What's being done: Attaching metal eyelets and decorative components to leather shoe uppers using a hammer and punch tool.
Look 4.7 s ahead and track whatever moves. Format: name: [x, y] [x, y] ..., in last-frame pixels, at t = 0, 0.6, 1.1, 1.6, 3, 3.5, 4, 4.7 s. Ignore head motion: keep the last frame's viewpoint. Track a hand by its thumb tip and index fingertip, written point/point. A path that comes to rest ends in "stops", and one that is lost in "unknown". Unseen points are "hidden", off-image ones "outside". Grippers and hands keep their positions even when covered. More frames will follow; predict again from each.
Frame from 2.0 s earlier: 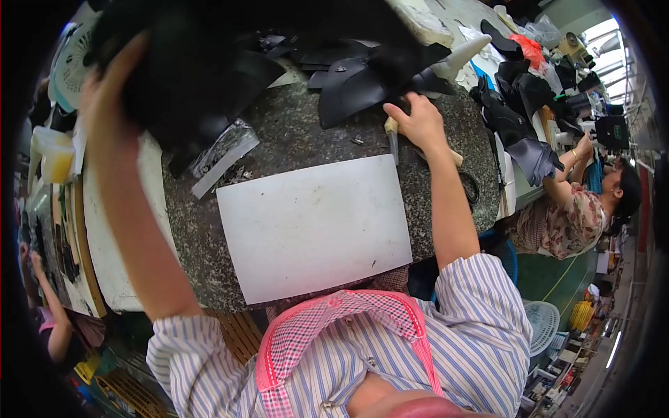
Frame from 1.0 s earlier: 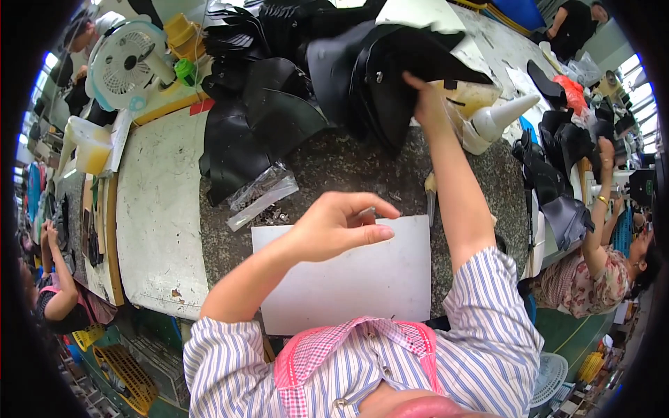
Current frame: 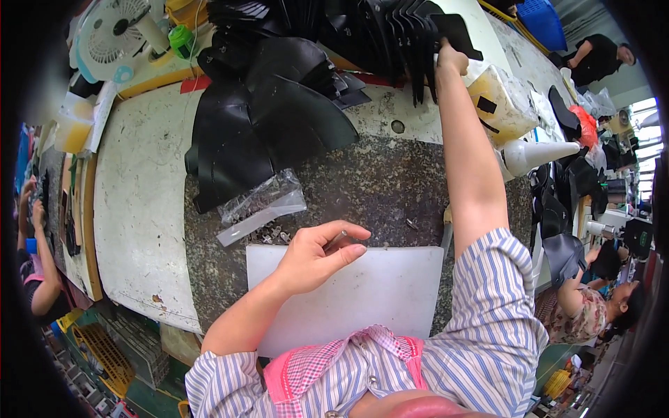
wooden-handled hammer: [447, 222] [447, 222] hidden hidden [464, 199] [455, 237] [480, 242] [524, 163]
metal punch tool: [334, 241] [207, 159] hidden hidden [360, 242] [356, 240] [359, 233] [359, 252]
fanned stack of black leather uppers: [402, 40] [407, 52] [407, 52] [407, 52] hidden hidden hidden hidden
stack of black leather uppers: [263, 123] [263, 123] [274, 121] [383, 186] [381, 253] stops
left hand: [362, 250]/[366, 236] [230, 150]/[238, 143] [240, 131]/[223, 119] [352, 184]/[322, 142] [368, 259]/[364, 252] [365, 255]/[360, 251] [362, 246]/[361, 246] [359, 266]/[352, 261]
right hand: [432, 40]/[448, 58] [373, 86]/[387, 53] [316, 107]/[319, 79] [434, 200]/[457, 155] [484, 218]/[486, 206] [457, 291]/[455, 279] [475, 292]/[478, 283] [498, 163]/[507, 153]

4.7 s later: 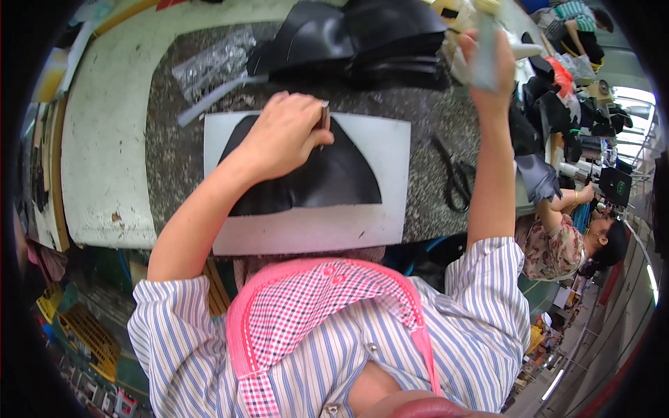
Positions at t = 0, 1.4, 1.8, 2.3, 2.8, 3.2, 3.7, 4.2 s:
wooden-handled hammer: [485, 37] [514, 88] [438, 139] [395, 180] [526, 169] [569, 155] [433, 13] [485, 23]
metal punch tool: [324, 118] [295, 66] [295, 142] [332, 130] [366, 151] [359, 129] [335, 160] [190, 124]
black leather shoe upper: [308, 176] [126, 138] stops
black leather shoe upper: hidden [330, 194] [336, 199] [324, 210] [330, 209] [332, 207] [318, 216] [245, 171]
black leather shoe upper: hidden hidden hidden hidden hidden hidden [362, 25] [390, 20]
left hand: [324, 134]/[317, 127] [322, 87]/[322, 70] [329, 143]/[324, 131] [345, 144]/[341, 137] [360, 157]/[358, 150] [354, 149]/[350, 145] [335, 178]/[333, 171] [193, 126]/[194, 125]
right hand: [460, 38]/[468, 33] [449, 146]/[460, 127] [434, 173]/[443, 160] [410, 212]/[409, 193] [457, 193]/[455, 179] [492, 182]/[492, 172] [413, 29]/[437, 29] [466, 14]/[476, 11]

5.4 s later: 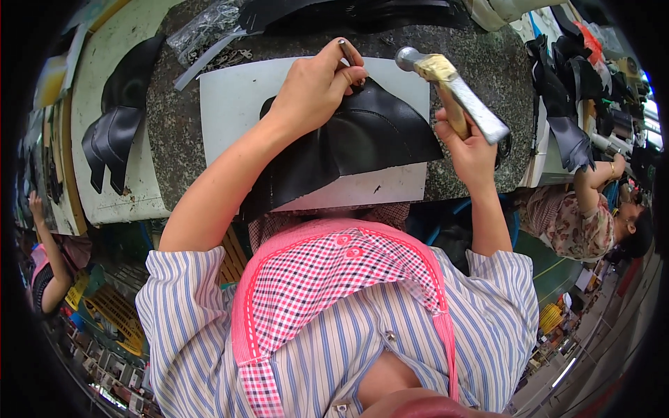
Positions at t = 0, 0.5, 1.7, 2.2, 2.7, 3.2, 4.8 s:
wooden-handled hammer: [445, 84] [562, 71] outside hidden [427, 53] [429, 82] hidden
metal punch tool: [349, 55] [365, 62] [219, 76] [262, 57] [305, 44] [343, 48] [92, 88]
black leather shoe upper: [340, 144] [344, 143] [260, 86] [148, 50] [121, 101] [121, 101] hidden
black leather shoe upper: hidden hidden outside outside [334, 117] [336, 124] [132, 85]
left hand: [362, 70]/[357, 68] [372, 82]/[360, 73] [211, 63]/[208, 64] unknown
right hand: [437, 124]/[441, 111] [512, 118]/[511, 108] outside outside [406, 110]/[417, 100] [437, 122]/[443, 111] outside

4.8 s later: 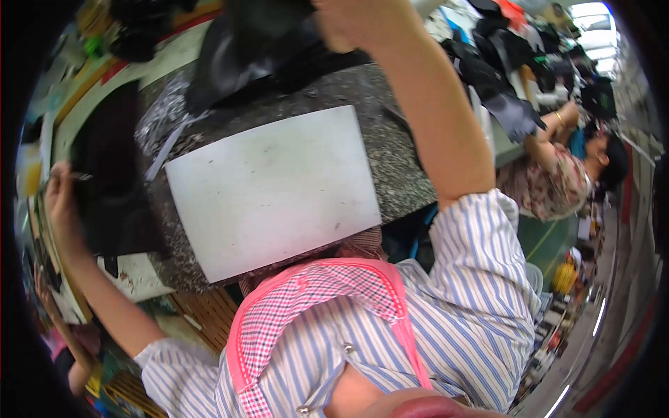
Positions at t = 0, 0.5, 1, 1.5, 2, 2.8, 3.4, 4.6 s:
wooden-handled hammer: hidden [334, 100] [377, 100] [451, 46] [381, 83] [356, 142] [357, 148] outside
metal punch tool: [77, 176] [264, 133] [263, 135] [270, 130] [257, 132] [263, 140] [245, 159] [81, 188]
black leather shoe upper: [113, 172] [109, 196] stops
black leather shoe upper: [261, 31] [284, 206] [287, 211] [294, 207] [292, 205] [297, 209] [303, 205] [147, 162]
left hand: [74, 174]/[75, 162] [278, 142]/[274, 132] [272, 147]/[269, 143] [276, 144]/[274, 143] [271, 141]/[269, 142] [275, 147]/[273, 147] [268, 171]/[265, 171] [81, 183]/[89, 175]
right hand: outside [338, 155]/[345, 143] [385, 148]/[385, 138] [397, 128]/[409, 118] [385, 135]/[394, 128] [375, 166]/[374, 151] [377, 168]/[378, 155] outside

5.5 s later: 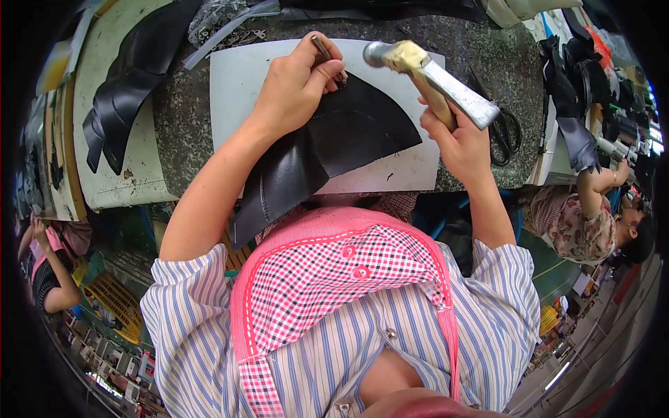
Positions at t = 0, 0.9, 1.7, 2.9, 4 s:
wooden-handled hammer: [420, 73] [496, 8] outside [443, 73] outside
metal punch tool: [325, 53] [353, 68] [91, 52] [333, 45] [333, 67]
black leather shoe upper: [324, 148] [317, 153] [131, 70] [126, 80] [126, 80]
black leather shoe upper: hidden hidden outside [330, 133] [333, 138]
left hand: [336, 62]/[336, 60] [343, 80]/[344, 71] [101, 44]/[99, 45] [348, 57]/[342, 55] [337, 90]/[328, 82]
right hand: [422, 117]/[429, 101] [465, 86]/[471, 79] outside [452, 119]/[455, 96] outside

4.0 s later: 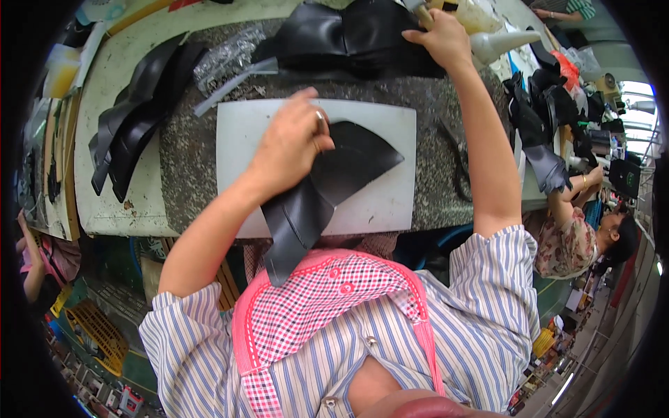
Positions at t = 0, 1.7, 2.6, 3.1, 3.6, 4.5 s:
wooden-handled hammer: [423, 15] [430, 116] [405, 104] [433, 34] outside [404, 121]
metal punch tool: [322, 123] [316, 110] [320, 111] [305, 105] [291, 116] [312, 110]
black leather shoe upper: [322, 186] [141, 109] [141, 109] [141, 109] [141, 109] hidden
black leather shoe upper: [361, 26] [321, 186] [318, 193] [320, 183] [303, 182] [143, 121]
black leather shoe upper: hidden hidden hidden hidden [395, 9] [324, 188]
left hand: [326, 143]/[318, 137] [330, 120]/[326, 120] [325, 122]/[324, 122] [319, 126]/[317, 121] [295, 130]/[291, 125] [324, 120]/[320, 121]
right hand: [410, 29]/[427, 20] [412, 162]/[417, 152] [417, 139]/[424, 127] [424, 60]/[434, 59] [441, 13]/[452, 9] [400, 156]/[403, 136]

